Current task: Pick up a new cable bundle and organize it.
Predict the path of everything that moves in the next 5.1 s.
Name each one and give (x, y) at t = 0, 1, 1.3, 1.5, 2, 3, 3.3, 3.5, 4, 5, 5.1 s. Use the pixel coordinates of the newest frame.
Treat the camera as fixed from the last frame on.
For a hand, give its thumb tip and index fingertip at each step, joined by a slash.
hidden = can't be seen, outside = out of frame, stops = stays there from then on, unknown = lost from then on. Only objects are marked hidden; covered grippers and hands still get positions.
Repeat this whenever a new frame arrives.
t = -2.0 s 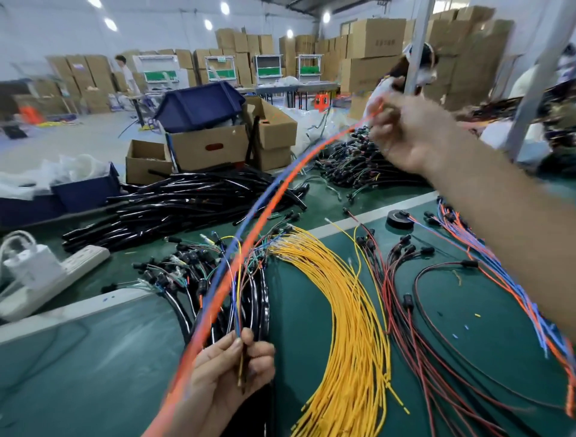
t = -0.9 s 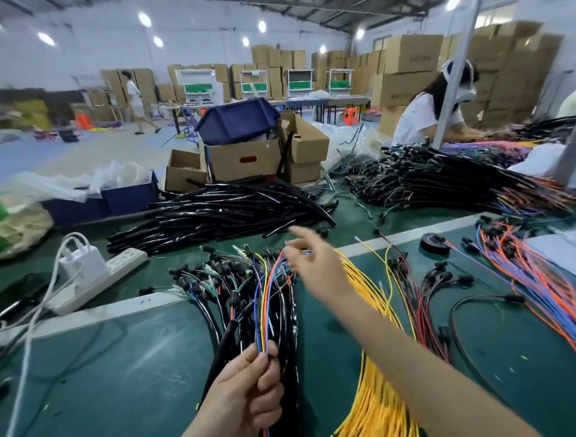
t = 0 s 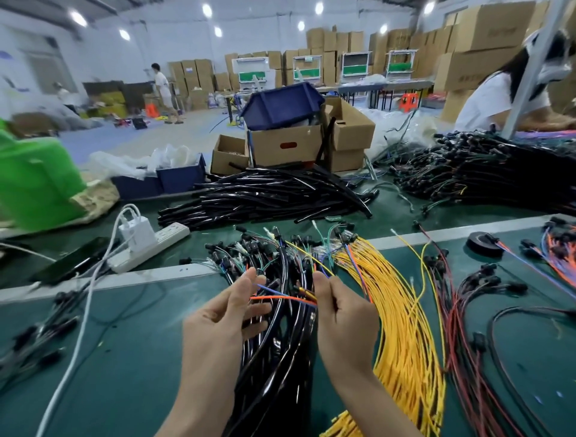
multicolored wire bundle: (311, 296) (307, 305) (304, 290) (308, 287) (325, 270) (344, 266) (332, 278) (325, 280) (320, 286) (318, 294) (317, 295)
black cable sleeve: hidden hidden hidden hidden hidden hidden (215, 257) (191, 342) (183, 361) (163, 347) (160, 344)
left hand: (249, 279)/(261, 267) (273, 287)/(281, 286) (279, 272)/(287, 268) (270, 277)/(286, 270) (316, 265)/(324, 244) unknown
right hand: (318, 271)/(329, 311) (277, 294)/(278, 291) (285, 289)/(289, 289) (294, 292)/(294, 292) (311, 283)/(313, 280) (343, 268)/(339, 273) (326, 277)/(318, 274) (318, 279)/(308, 275) (314, 290)/(301, 287) (304, 292)/(306, 310) (303, 293)/(304, 308)

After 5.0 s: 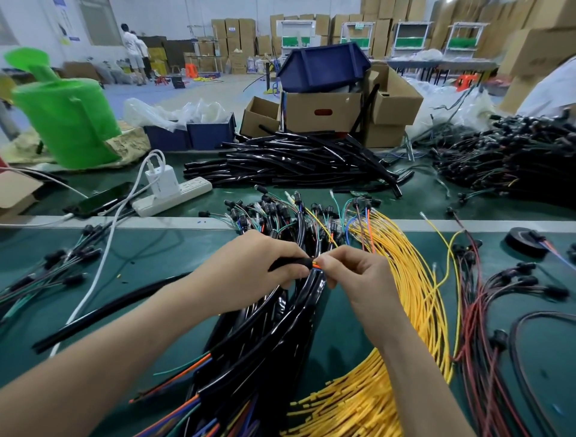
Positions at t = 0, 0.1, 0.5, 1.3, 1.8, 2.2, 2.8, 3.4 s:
multicolored wire bundle: (331, 259) (330, 260) (329, 268) (333, 275) (316, 237) (291, 128) (270, 174) (269, 216)
black cable sleeve: (171, 284) (168, 280) (148, 290) (163, 302) (150, 271) (120, 232) (45, 260) (67, 301)
left hand: (308, 265)/(311, 270) (306, 266)/(311, 269) (306, 275)/(302, 282) (308, 282)/(297, 295) (293, 233)/(279, 243) (259, 122)/(251, 151) (220, 180)/(208, 207) (227, 204)/(242, 260)
right hand: (317, 256)/(316, 274) (316, 256)/(315, 271) (311, 267)/(311, 269) (317, 250)/(306, 250) (324, 209)/(316, 231) (294, 80)/(281, 139) (278, 142)/(315, 172) (277, 210)/(269, 199)

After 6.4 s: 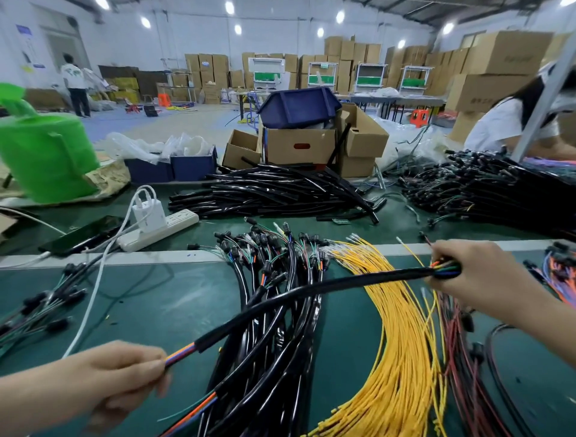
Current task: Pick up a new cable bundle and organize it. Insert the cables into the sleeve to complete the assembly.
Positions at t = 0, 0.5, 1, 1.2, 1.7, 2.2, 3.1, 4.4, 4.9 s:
multicolored wire bundle: (301, 292) (266, 327) (278, 338) (280, 325) stops
black cable sleeve: (301, 292) (266, 327) (278, 338) (280, 325) stops
blue and green wire bundle: hidden hidden outside outside outside outside (210, 335) (286, 289) (283, 294)
yellow wire: hidden hidden hidden hidden hidden hidden hidden (417, 296) (391, 224)
right hand: (426, 280)/(445, 275) (292, 279)/(330, 277) (292, 303)/(265, 294) (243, 297)/(224, 291) (219, 330)/(214, 326) (227, 328)/(221, 332) (311, 271)/(291, 269) (392, 267)/(398, 272) (392, 150)/(389, 156)

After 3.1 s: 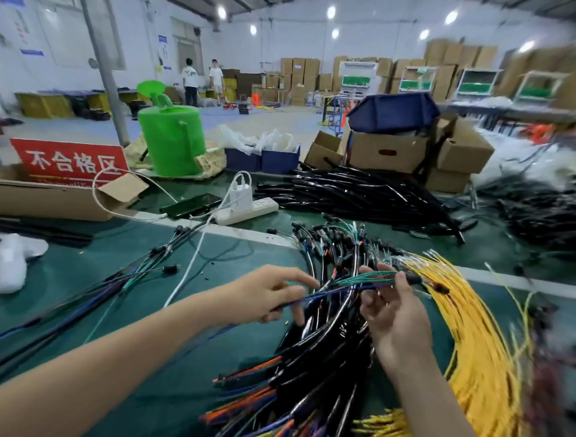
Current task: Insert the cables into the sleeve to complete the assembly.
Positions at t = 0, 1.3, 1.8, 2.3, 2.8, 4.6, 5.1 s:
blue and green wire bundle: (311, 296) (380, 277) (376, 281) (376, 288) (376, 285) (374, 285) (370, 282)
yellow wire: hidden (514, 333) (500, 243) (420, 291) (425, 279) (368, 292) (365, 290)
red and black wire: hidden hidden hidden hidden hidden outside (438, 188)
left hand: (305, 288)/(321, 289) (373, 319)/(380, 329) (372, 322)/(372, 328) (371, 324)/(379, 331) (372, 326)/(376, 331) (367, 324)/(376, 330) (366, 319)/(372, 323)
right hand: (394, 273)/(374, 266) (486, 294)/(494, 301) (519, 162)/(515, 168) (440, 241)/(434, 244) (443, 234)/(429, 246) outside outside/(559, 124)

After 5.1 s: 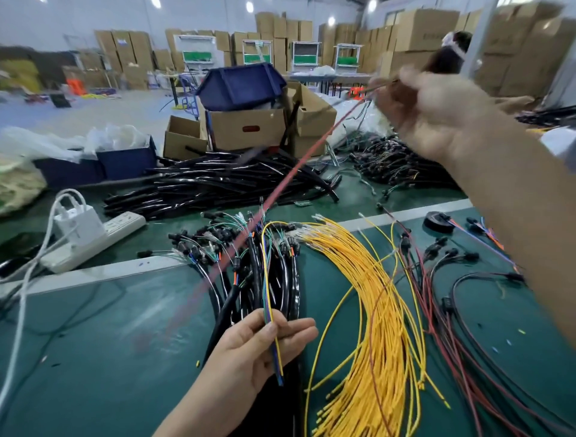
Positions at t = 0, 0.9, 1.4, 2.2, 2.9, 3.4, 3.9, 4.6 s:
blue and green wire bundle: (267, 302) (273, 300) (283, 295) (289, 326) (280, 321) (287, 311) (285, 316) (283, 311)
yellow wire: (267, 293) (274, 290) (280, 281) (288, 322) (280, 312) (286, 297) (284, 306) (281, 297)
red and black wire: (301, 162) (277, 272) (288, 315) (291, 296) (281, 313) (288, 302) (287, 311) (284, 306)
orange and blue wire pair: hidden hidden hidden hidden (565, 277) outside (383, 287) (302, 250)
left hand: (278, 325)/(285, 325) (281, 329)/(302, 321) (292, 326)/(304, 324) (295, 349)/(314, 345) (282, 359)/(297, 356) (295, 346)/(306, 340) (298, 341)/(306, 341) (295, 346)/(311, 331)
right hand: (393, 72)/(378, 82) (283, 188)/(281, 191) (274, 279)/(274, 292) (278, 262)/(271, 266) (478, 240)/(481, 239) (559, 168)/(563, 166) (355, 160)/(358, 166) (308, 186)/(309, 194)

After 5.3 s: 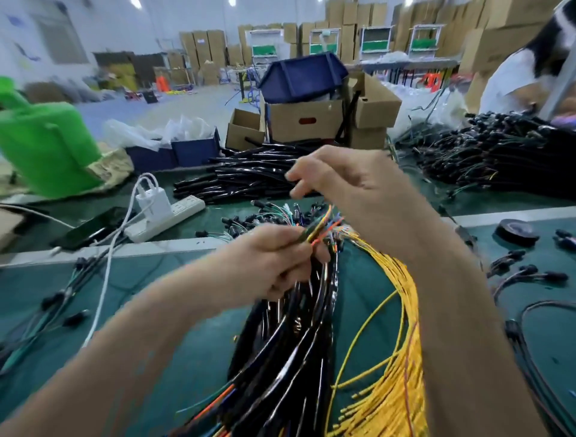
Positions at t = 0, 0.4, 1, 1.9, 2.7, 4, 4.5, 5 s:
blue and green wire bundle: (317, 230) (273, 201) (286, 220) (304, 219) (329, 221) (336, 206) (334, 211) (331, 224)
black cable sleeve: hidden hidden hidden (263, 172) (170, 184) (256, 231) (260, 237) (278, 251)
left hand: (315, 246)/(323, 262) (278, 191)/(271, 212) (275, 216)/(277, 226) (211, 211)/(216, 207) (129, 62)/(134, 53) (301, 200)/(315, 199) (304, 210)/(320, 206) (322, 231)/(325, 251)
right hand: (300, 159)/(297, 187) (276, 201)/(263, 196) (269, 228)/(271, 220) (289, 224)/(289, 225) (315, 215)/(309, 215) (327, 192)/(309, 183) (324, 199)/(306, 194) (309, 198)/(302, 206)

